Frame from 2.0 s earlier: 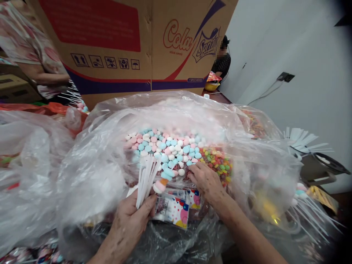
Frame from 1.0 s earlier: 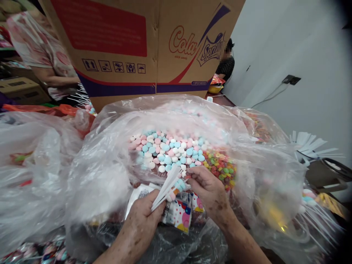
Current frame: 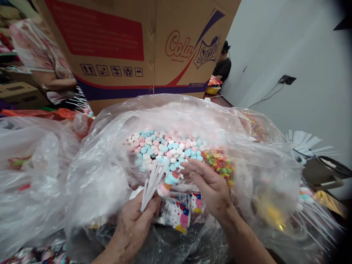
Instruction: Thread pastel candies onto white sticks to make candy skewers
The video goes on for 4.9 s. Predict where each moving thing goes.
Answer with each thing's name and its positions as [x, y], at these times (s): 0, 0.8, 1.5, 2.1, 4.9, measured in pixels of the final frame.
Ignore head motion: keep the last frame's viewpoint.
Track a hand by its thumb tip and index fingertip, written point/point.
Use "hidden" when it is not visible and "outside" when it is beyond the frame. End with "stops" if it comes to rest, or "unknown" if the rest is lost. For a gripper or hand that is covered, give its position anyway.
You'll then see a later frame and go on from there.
bunch of white sticks: [152, 185] [141, 184] [160, 188] [164, 188] hidden
candy skewer: [168, 183] [160, 181] [171, 185] [175, 184] [295, 184]
pair of white candies: hidden [183, 174] [190, 170] [187, 172] hidden
left hand: [158, 197]/[155, 213] [154, 197]/[149, 214] [159, 199]/[163, 206] [162, 198]/[169, 197] unknown
right hand: [190, 174]/[184, 164] [187, 173]/[182, 172] [189, 171]/[191, 168] [188, 173]/[188, 168] [290, 189]/[281, 179]

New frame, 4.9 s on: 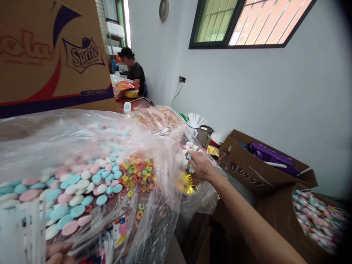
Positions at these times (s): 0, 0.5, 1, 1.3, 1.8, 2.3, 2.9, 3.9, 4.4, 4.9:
pair of pink candies: hidden hidden hidden hidden hidden [83, 227] [94, 220] stops

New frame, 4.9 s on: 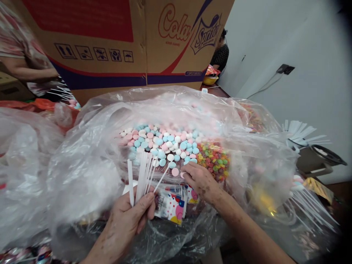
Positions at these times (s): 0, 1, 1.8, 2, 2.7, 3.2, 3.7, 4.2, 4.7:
bunch of white sticks: [143, 178] [145, 178] [139, 176] [142, 178] [147, 178] [166, 184] [166, 183] [162, 184] [158, 180]
candy skewer: [162, 179] [163, 180] [158, 176] [161, 179] [166, 177] [179, 180] [178, 179] [175, 178] [168, 186]
pair of pink candies: [179, 173] [176, 171] [185, 168] [185, 172] [183, 172] [195, 164] [190, 165] [184, 167] [167, 185]
left hand: [157, 191]/[152, 215] [159, 190]/[155, 211] [153, 190]/[148, 212] [154, 190]/[150, 214] [160, 192]/[154, 216] [165, 196]/[166, 208] [165, 193]/[167, 205] [164, 195]/[165, 204] [166, 194]/[163, 207]
right hand: [184, 173]/[181, 176] [177, 171]/[177, 174] [189, 165]/[186, 166] [188, 168]/[185, 173] [185, 174]/[182, 178] [196, 164]/[196, 160] [189, 166]/[189, 159] [187, 171]/[181, 161] [176, 187]/[167, 176]

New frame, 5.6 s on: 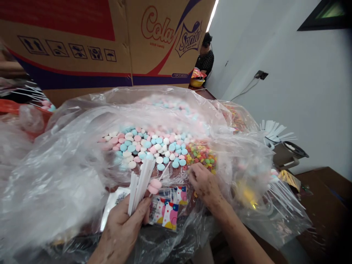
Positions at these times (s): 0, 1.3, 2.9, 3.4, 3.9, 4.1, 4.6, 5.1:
bunch of white sticks: [140, 184] [160, 187] [124, 185] [126, 188] [138, 190] [145, 189] [149, 188] [151, 189]
candy skewer: [156, 185] [168, 189] [146, 180] [148, 181] [154, 186] [158, 187] [160, 186] [162, 184]
pair of pink candies: [155, 186] [166, 192] [141, 186] [143, 187] [149, 192] [153, 193] [156, 192] [157, 192]
small ring candies: [190, 171] [179, 175] [148, 177] [149, 179] [155, 184] [159, 184] [161, 184] [163, 184]
left hand: [150, 198]/[145, 218] [159, 199]/[156, 217] [135, 198]/[130, 222] [138, 199]/[133, 220] [142, 202]/[137, 224] [145, 202]/[141, 222] [148, 201]/[144, 220] [150, 200]/[156, 205]
right hand: [193, 171]/[189, 175] [179, 178]/[178, 174] [174, 165]/[170, 167] [172, 169]/[167, 170] [174, 169]/[169, 167] [176, 165]/[176, 162] [176, 167]/[177, 161] [171, 172]/[168, 164]

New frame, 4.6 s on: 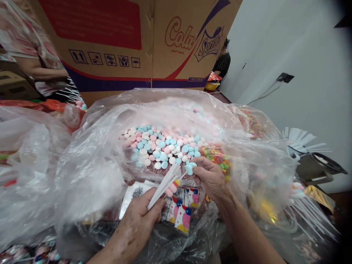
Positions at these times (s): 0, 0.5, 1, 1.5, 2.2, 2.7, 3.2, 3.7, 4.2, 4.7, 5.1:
bunch of white sticks: [164, 186] [165, 187] [162, 187] [157, 182] [157, 182] [155, 184] [157, 184] [171, 190] [174, 192] [169, 191] [137, 174]
candy skewer: [175, 185] [176, 183] [175, 183] [173, 179] [174, 180] [172, 181] [175, 182] [183, 189] [184, 191] [178, 194] [157, 172]
pair of pink candies: [171, 190] [171, 191] [170, 189] [168, 185] [169, 187] [168, 187] [170, 189] [178, 194] [179, 197] [174, 199] [151, 179]
small ring candies: [176, 183] [177, 184] [175, 182] [173, 179] [174, 180] [173, 181] [175, 182] [183, 189] [173, 183] [163, 177] [156, 172]
pair of blue candies: [190, 168] [185, 171] [181, 174] [177, 174] [178, 174] [177, 175] [179, 176] [187, 183] [189, 186] [182, 190] [160, 167]
yellow ring candy: hidden hidden hidden hidden hidden hidden hidden [205, 173] [195, 177] [186, 186] [165, 161]
left hand: [164, 197]/[159, 215] [165, 197]/[169, 203] [164, 199]/[164, 211] [166, 197]/[161, 212] [165, 196]/[160, 216] [164, 197]/[159, 218] [166, 199]/[161, 220] [172, 200]/[167, 218] [174, 200]/[169, 219] [170, 201]/[164, 222] [149, 187]/[145, 206]
right hand: [191, 168]/[191, 163] [186, 172]/[183, 165] [186, 178]/[176, 168] [201, 178]/[192, 169] [215, 185]/[213, 189] [217, 179]/[210, 177] [208, 179]/[203, 180] [206, 175]/[205, 174] [197, 181]/[196, 176] [187, 190]/[184, 185] [183, 164]/[177, 163]

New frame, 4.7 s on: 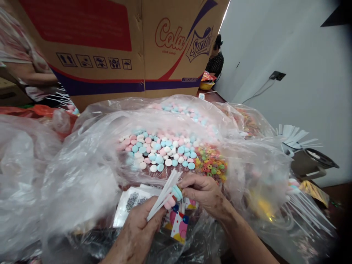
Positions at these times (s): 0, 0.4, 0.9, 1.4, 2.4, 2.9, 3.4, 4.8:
bunch of white sticks: [164, 194] [130, 179] [128, 179] [128, 180] [133, 182] [149, 188] [153, 188] hidden
candy skewer: [173, 197] [151, 175] [147, 176] [148, 177] [152, 180] [161, 188] [165, 187] [189, 180]
pair of pink candies: [169, 202] [146, 183] [142, 184] [143, 185] [147, 187] [155, 195] [159, 195] [182, 192]
small ring candies: [158, 181] [150, 176] [147, 177] [147, 178] [152, 180] [161, 188] [164, 188] [186, 185]
pair of blue candies: [177, 193] [155, 170] [151, 171] [152, 172] [156, 174] [165, 183] [169, 183] [189, 178]
yellow ring candy: [181, 188] [159, 164] [155, 165] [156, 166] [161, 168] [170, 178] [174, 177] [192, 173]
white and blue candy pair: hidden hidden hidden [174, 166] [173, 172] [180, 168] [179, 171] [195, 167]
left hand: [166, 206]/[159, 228] [143, 192]/[140, 212] [140, 193]/[136, 213] [141, 193]/[137, 211] [143, 196]/[139, 216] [150, 201]/[145, 219] [154, 200]/[149, 218] unknown
right hand: [182, 194]/[179, 188] [179, 165]/[173, 165] [178, 168]/[173, 165] [180, 173]/[175, 174] [177, 175]/[173, 177] [181, 169]/[182, 165] [180, 171]/[179, 164] [186, 180]/[189, 157]

